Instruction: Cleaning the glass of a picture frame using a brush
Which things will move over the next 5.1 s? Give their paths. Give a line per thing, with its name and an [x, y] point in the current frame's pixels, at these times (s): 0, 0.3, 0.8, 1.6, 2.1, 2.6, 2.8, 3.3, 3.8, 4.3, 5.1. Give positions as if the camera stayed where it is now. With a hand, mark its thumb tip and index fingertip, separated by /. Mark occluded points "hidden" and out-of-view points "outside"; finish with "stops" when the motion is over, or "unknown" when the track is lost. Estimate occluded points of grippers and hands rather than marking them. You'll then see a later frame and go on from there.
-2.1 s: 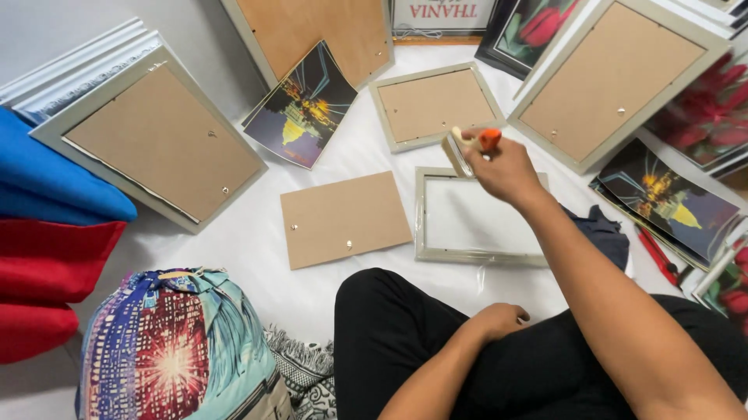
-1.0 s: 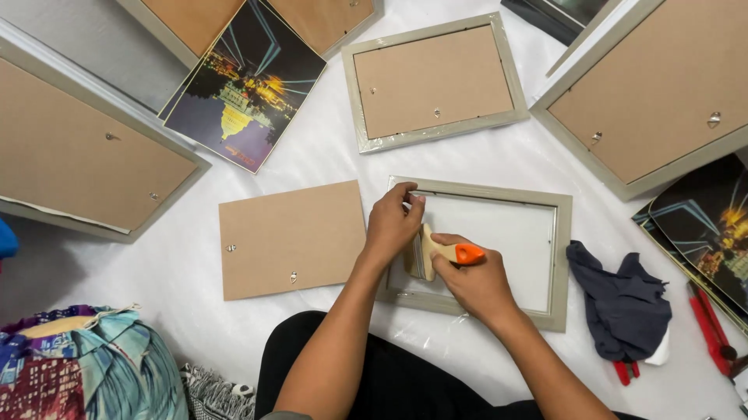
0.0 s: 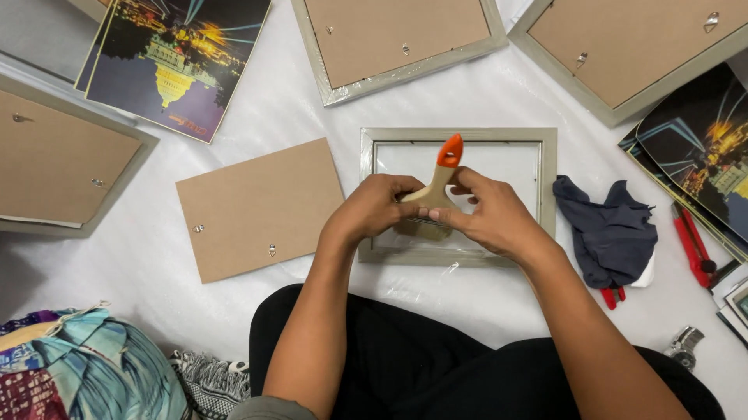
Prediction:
wooden paintbrush with orange-tipped handle: [436, 192] [454, 178] [523, 131] [466, 182] [408, 231] [404, 164] [417, 238] [447, 201] [509, 145] [533, 201] [569, 161]
left hand: [419, 213]/[427, 199] [432, 218]/[413, 177] [454, 296]/[455, 288] [491, 320]/[485, 297] [347, 139]/[339, 134] [357, 141]/[347, 129] [361, 141]/[350, 128] [372, 146]/[361, 133] [384, 152]/[373, 139] [389, 153]/[377, 140] [393, 155]/[380, 143]
right hand: [436, 215]/[446, 187] [457, 195]/[466, 186] [508, 158]/[521, 140] [464, 203]/[475, 184] [411, 247]/[416, 235] [412, 176]/[405, 159] [428, 250]/[421, 238] [452, 215]/[441, 200] [503, 159]/[501, 141] [536, 216]/[530, 199] [564, 179]/[564, 159]

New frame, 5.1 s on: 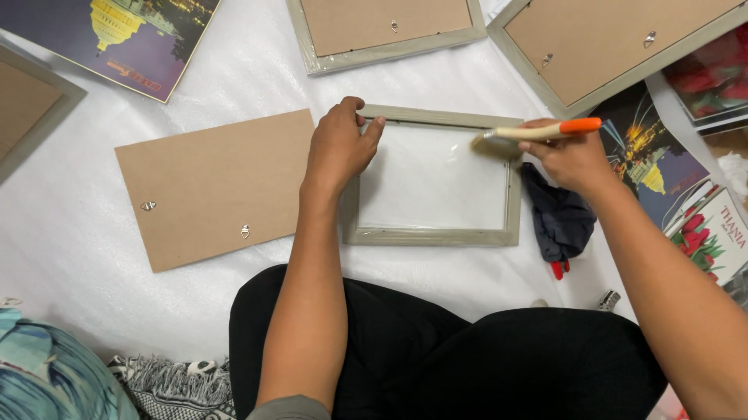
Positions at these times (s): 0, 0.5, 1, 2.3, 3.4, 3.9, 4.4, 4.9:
wooden paintbrush with orange-tipped handle: [527, 134] [496, 220] [476, 163] [427, 190] [343, 141] [391, 214] [412, 156] [439, 190]
left hand: [377, 120]/[358, 108] [376, 125]/[357, 110] [388, 139]/[374, 115] [412, 210]/[406, 214] [341, 159]/[345, 132] [360, 223]/[376, 219] [404, 168]/[408, 154] [434, 206]/[415, 197]
right hand: [523, 150]/[522, 133] [506, 234]/[493, 221] [472, 173]/[473, 156] [484, 154]/[487, 124] [480, 157]/[479, 132] [482, 158]/[476, 134] [448, 188]/[437, 146] [444, 209]/[435, 190]

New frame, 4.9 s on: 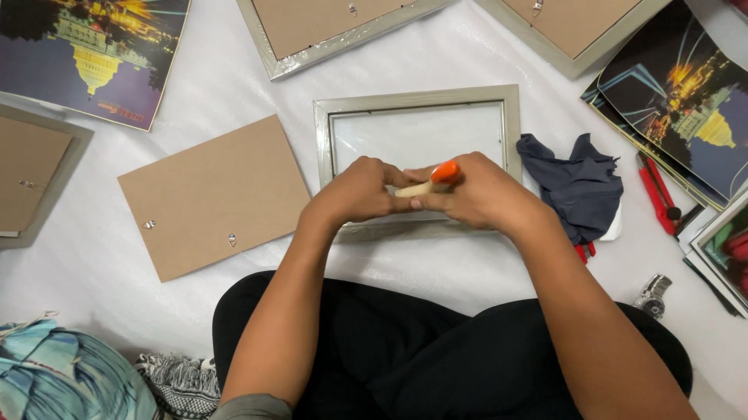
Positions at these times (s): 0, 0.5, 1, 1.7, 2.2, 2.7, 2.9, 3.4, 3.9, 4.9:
wooden paintbrush with orange-tipped handle: [423, 188] [462, 118] [499, 102] [383, 142] [391, 142] [392, 136] [469, 117] [478, 116] [521, 142] [433, 161]
left hand: [416, 205]/[405, 196] [352, 136]/[337, 113] [348, 134]/[334, 112] [349, 107]/[339, 126] [346, 109]/[356, 131] [278, 83]/[265, 105] [268, 79]/[263, 98] [276, 78]/[269, 94] [276, 78]/[269, 93] [448, 186]/[442, 175]
right hand: [422, 210]/[420, 188] [461, 142]/[453, 109] [491, 117]/[495, 93] [394, 179]/[385, 152] [393, 175]/[394, 155] [405, 164]/[403, 142] [479, 141]/[484, 121] [490, 134]/[492, 117] [530, 139]/[526, 142] [423, 171]/[452, 149]

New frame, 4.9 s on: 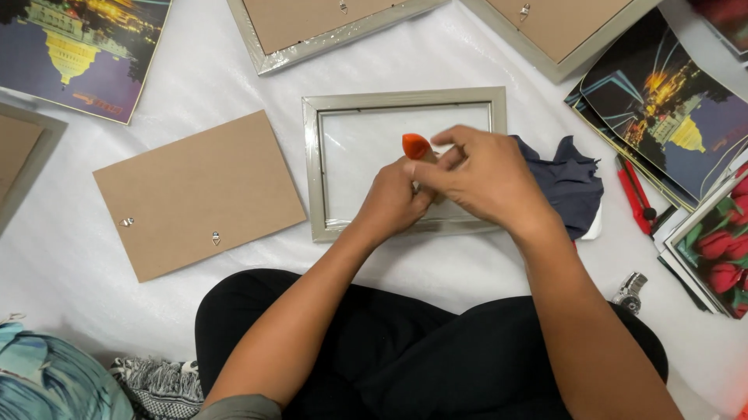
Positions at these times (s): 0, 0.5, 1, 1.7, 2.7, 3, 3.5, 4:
wooden paintbrush with orange-tipped handle: [421, 161] [433, 173] [345, 176] [399, 175] [397, 140] [516, 138] [411, 180] [414, 175]
left hand: [435, 186]/[429, 175] [429, 189]/[426, 181] [338, 194]/[339, 175] [381, 188]/[400, 161] [315, 96]/[291, 74] [323, 99]/[295, 75] [319, 105]/[292, 83] [332, 116]/[302, 93]
right hand: [411, 171]/[439, 149] [464, 115]/[469, 104] [460, 113]/[463, 106] [399, 191]/[398, 176] [398, 138]/[396, 128] [519, 136]/[519, 129] [410, 181]/[404, 172] [413, 185]/[403, 162]

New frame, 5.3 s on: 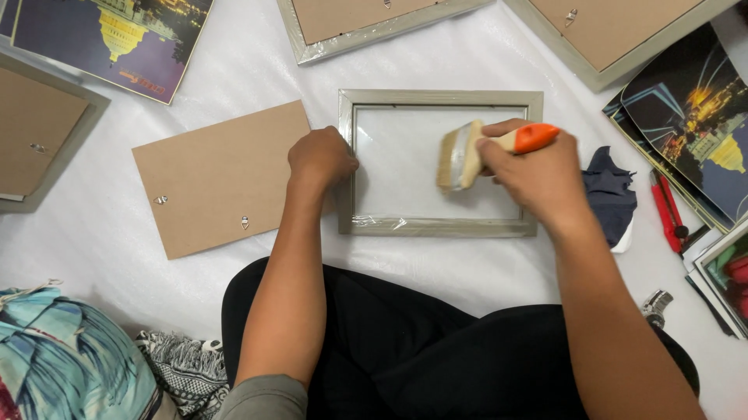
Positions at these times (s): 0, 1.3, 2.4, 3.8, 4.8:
wooden paintbrush with orange-tipped handle: [486, 148] [521, 152] [539, 117] [448, 136] [357, 119]
left hand: [352, 167]/[339, 158] [347, 165]/[340, 161] [358, 143]/[331, 139] [456, 142]/[444, 122] [355, 127]/[345, 117]
right hand: [488, 149]/[485, 136] [522, 160]/[515, 146] [534, 119]/[537, 109] [485, 126]/[504, 100] [534, 106]/[542, 95]

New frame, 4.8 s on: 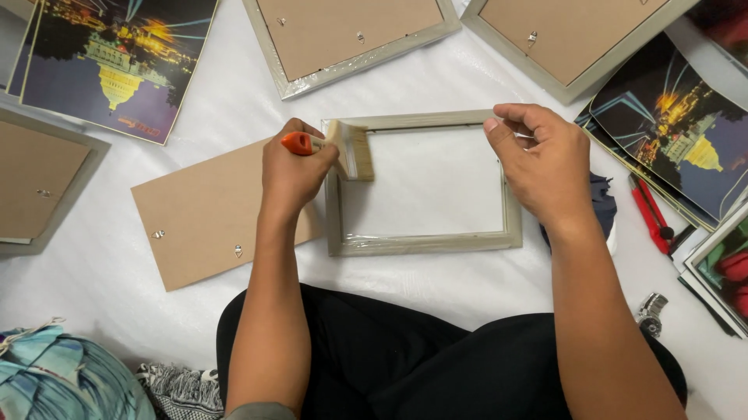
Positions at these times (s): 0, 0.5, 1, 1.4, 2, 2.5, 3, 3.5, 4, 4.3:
wooden paintbrush with orange-tipped handle: [331, 147] [354, 143] [364, 171] [355, 184] [366, 153] [418, 177] [481, 189] [423, 197] [366, 208] [416, 190]
left hand: [329, 154]/[320, 146] [356, 149]/[345, 129] [365, 166]/[360, 151] [355, 176]/[350, 158] [368, 155]/[361, 140] [425, 181]/[416, 164] [346, 119]/[330, 103] [350, 123]/[330, 107] stops
right hand: [489, 124]/[497, 113] [423, 165]/[428, 135] [403, 193]/[408, 158] [405, 191]/[409, 161] [411, 182]/[419, 143] [420, 199]/[433, 189] [488, 207]/[508, 186] [433, 209]/[441, 198] [377, 222]/[385, 214] [425, 203]/[434, 193]

